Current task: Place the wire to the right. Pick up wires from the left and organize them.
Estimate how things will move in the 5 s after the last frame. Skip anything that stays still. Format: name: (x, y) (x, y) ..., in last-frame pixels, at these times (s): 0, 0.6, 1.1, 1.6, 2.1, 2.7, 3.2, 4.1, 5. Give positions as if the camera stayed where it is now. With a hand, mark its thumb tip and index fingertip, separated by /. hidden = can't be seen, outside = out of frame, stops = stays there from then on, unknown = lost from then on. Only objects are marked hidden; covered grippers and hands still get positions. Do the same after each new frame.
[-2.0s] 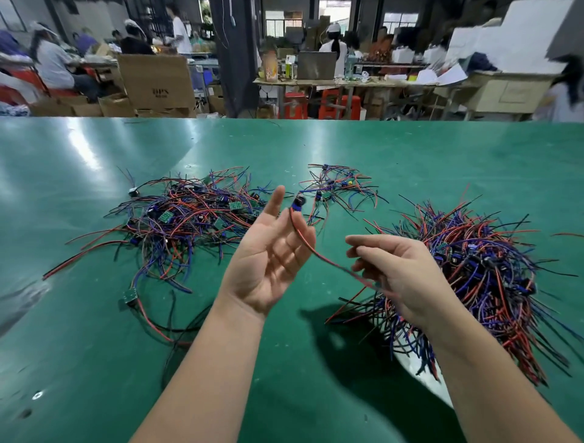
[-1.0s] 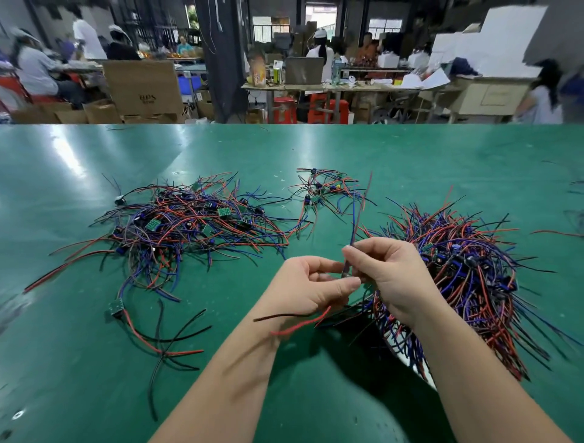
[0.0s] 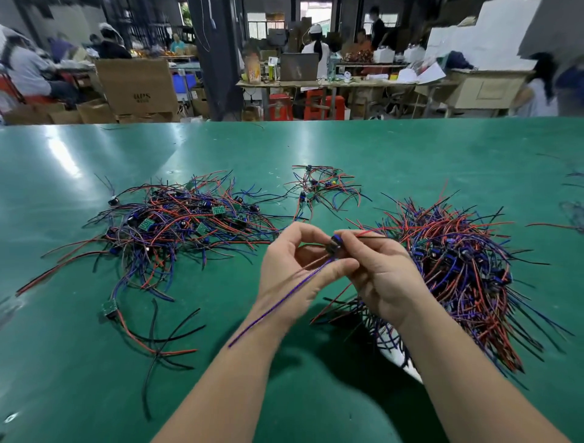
small circuit module with red, black and blue wires: (335, 247) (341, 275) (339, 332) (325, 252) hidden hidden hidden hidden hidden
small circuit module with red, black and blue wires: hidden hidden hidden hidden hidden (249, 217) (320, 257) (368, 219) (341, 233)
left hand: (352, 267)/(331, 245) (344, 272)/(342, 269) (342, 323)/(345, 317) (316, 249)/(316, 258) (216, 258)/(201, 244) (271, 255)/(249, 230) (326, 327)/(323, 303) (325, 267)/(314, 256) (291, 216)/(335, 233)
right hand: (343, 236)/(335, 237) (338, 250)/(341, 248) (366, 223)/(352, 225) (316, 260)/(319, 250) (367, 242)/(366, 228) (338, 251)/(326, 233) (315, 267)/(321, 253) (364, 232)/(370, 201) (339, 254)/(341, 224)

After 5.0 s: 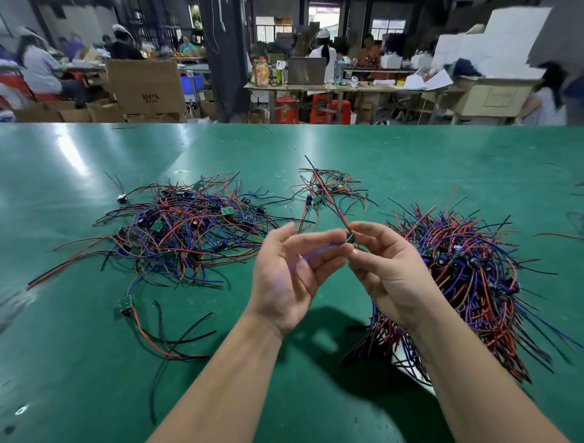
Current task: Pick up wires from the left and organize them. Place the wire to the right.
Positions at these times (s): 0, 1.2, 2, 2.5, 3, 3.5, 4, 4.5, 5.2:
small circuit module with red, black and blue wires: (350, 237) (350, 295) (319, 244) (360, 266) (365, 278) (361, 305) (379, 264) hidden hidden
left hand: (302, 219)/(345, 237) (352, 291)/(355, 279) (321, 246)/(314, 233) (354, 286)/(362, 267) (367, 290)/(361, 280) (363, 307)/(361, 304) (302, 255)/(312, 250) (248, 265)/(252, 250) (366, 271)/(385, 260)
right hand: (348, 257)/(351, 228) (357, 245)/(361, 248) (348, 251)/(338, 255) (362, 239)/(350, 236) (355, 249)/(357, 250) (410, 216)/(401, 217) (368, 242)/(370, 234) (380, 247)/(373, 240) (334, 253)/(333, 233)

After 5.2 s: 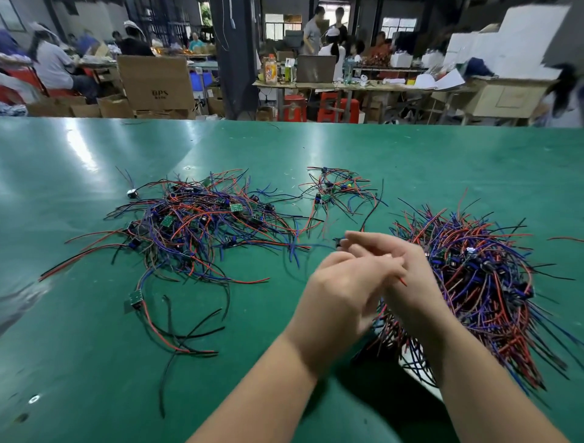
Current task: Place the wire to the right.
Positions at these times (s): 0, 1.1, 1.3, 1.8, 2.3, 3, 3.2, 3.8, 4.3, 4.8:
small circuit module with red, black and blue wires: (341, 243) (318, 240) (344, 255) (355, 272) (386, 309) (313, 226) (351, 252) (358, 299) (333, 266) (384, 267)
left hand: (378, 272)/(399, 261) (313, 217)/(332, 210) (341, 235)/(361, 231) (364, 270)/(359, 276) (387, 318)/(394, 315) (328, 236)/(309, 228) (364, 270)/(340, 252) (375, 312)/(364, 303) (352, 279)/(340, 268) (272, 278)/(275, 264)
right hand: (345, 252)/(344, 233) (404, 221)/(374, 229) (362, 252)/(349, 255) (354, 259)/(352, 256) (411, 230)/(412, 223) (357, 262)/(348, 255) (359, 244)/(341, 248) (381, 238)/(388, 241) (373, 239)/(377, 231) (388, 252)/(391, 243)

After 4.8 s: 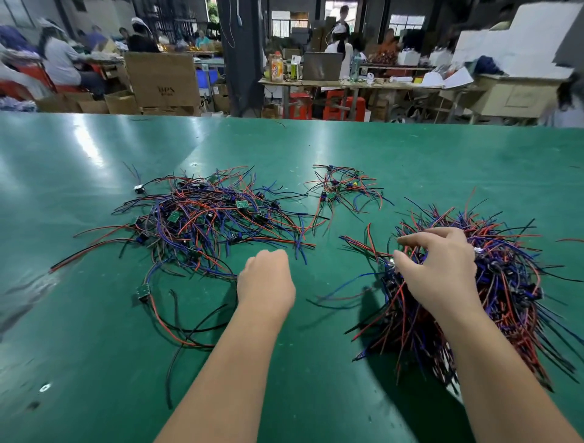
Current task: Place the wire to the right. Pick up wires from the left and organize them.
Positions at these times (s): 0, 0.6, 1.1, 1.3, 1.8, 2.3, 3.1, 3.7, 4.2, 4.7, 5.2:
small circuit module with red, black and blue wires: hidden hidden (243, 182) (340, 211) (367, 249) (382, 305) (367, 238) (363, 263) (340, 318) (393, 236) hidden
left hand: (277, 274)/(281, 261) (219, 268)/(210, 245) (262, 221)/(250, 191) (324, 259)/(337, 226) (354, 255)/(360, 253) (381, 308)/(388, 304) (376, 260)/(360, 244) (369, 271)/(365, 263) (349, 327)/(346, 320) (329, 232)/(332, 244) (253, 236)/(253, 234)
right hand: (394, 250)/(397, 241) (381, 252)/(375, 246) (374, 248)/(364, 246) (364, 236)/(353, 228) (374, 237)/(366, 235) (409, 227)/(414, 227) (374, 238)/(359, 237) (364, 250)/(359, 260) (466, 221)/(462, 210) (373, 239)/(382, 218) (381, 253)/(386, 229)

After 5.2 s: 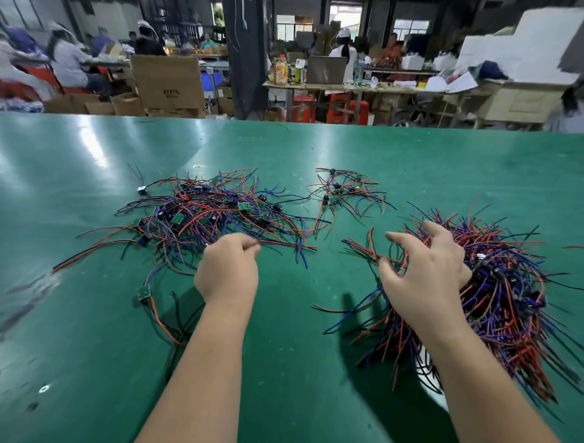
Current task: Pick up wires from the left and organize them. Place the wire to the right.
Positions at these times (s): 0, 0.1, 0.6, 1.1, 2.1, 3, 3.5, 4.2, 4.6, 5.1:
small circuit module with red, black and blue wires: hidden (277, 208) (342, 234) (317, 228) (386, 185) (341, 212) (327, 238) (372, 335) (319, 225) (383, 254)
left hand: (254, 240)/(254, 237) (269, 214)/(268, 204) (351, 267)/(372, 279) (279, 217)/(285, 218) (311, 239)/(327, 249) (337, 219)/(367, 252) (327, 222)/(331, 215) (378, 331)/(386, 334) (332, 231)/(322, 226) (357, 282)/(379, 254)
right hand: (383, 258)/(388, 235) (381, 247)/(379, 236) (373, 250)/(360, 232) (367, 248)/(351, 226) (421, 222)/(420, 200) (386, 234)/(375, 215) (360, 246)/(339, 252) (430, 223)/(416, 229) (360, 265)/(346, 245) (387, 237)/(376, 235)

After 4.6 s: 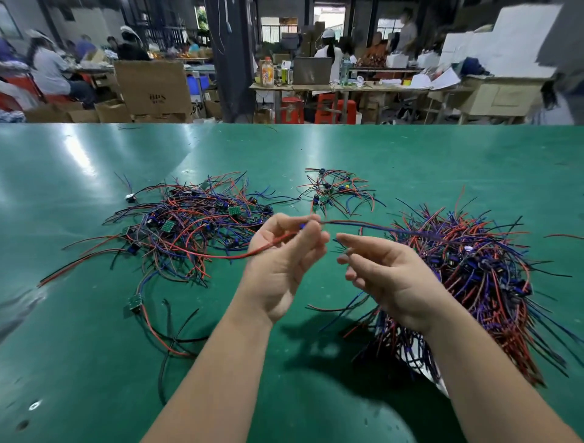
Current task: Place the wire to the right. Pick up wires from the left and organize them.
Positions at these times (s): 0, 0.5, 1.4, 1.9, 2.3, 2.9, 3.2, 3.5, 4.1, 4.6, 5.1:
small circuit module with red, black and blue wires: (308, 226) (372, 251) (364, 296) (384, 262) hidden hidden hidden hidden hidden hidden hidden
small circuit module with red, black and blue wires: hidden hidden hidden hidden hidden (384, 225) (382, 226) (353, 257) (351, 293) (352, 279) (382, 231)
left hand: (320, 230)/(310, 226) (347, 280)/(368, 252) (365, 306)/(362, 301) (303, 244)/(301, 241) (219, 252)/(201, 248) (314, 255)/(329, 256) (314, 266)/(302, 287) (330, 237)/(326, 252) (358, 284)/(339, 270) (361, 277)/(358, 270) (360, 270)/(374, 247)
right hand: (350, 262)/(335, 244) (375, 234)/(365, 232) (461, 216)/(462, 207) (374, 248)/(373, 241) (376, 255)/(378, 239) (369, 235)/(346, 228) (396, 218)/(382, 212) (359, 242)/(361, 248) (348, 257)/(348, 258) (402, 225)/(400, 216) (391, 219)/(369, 223)

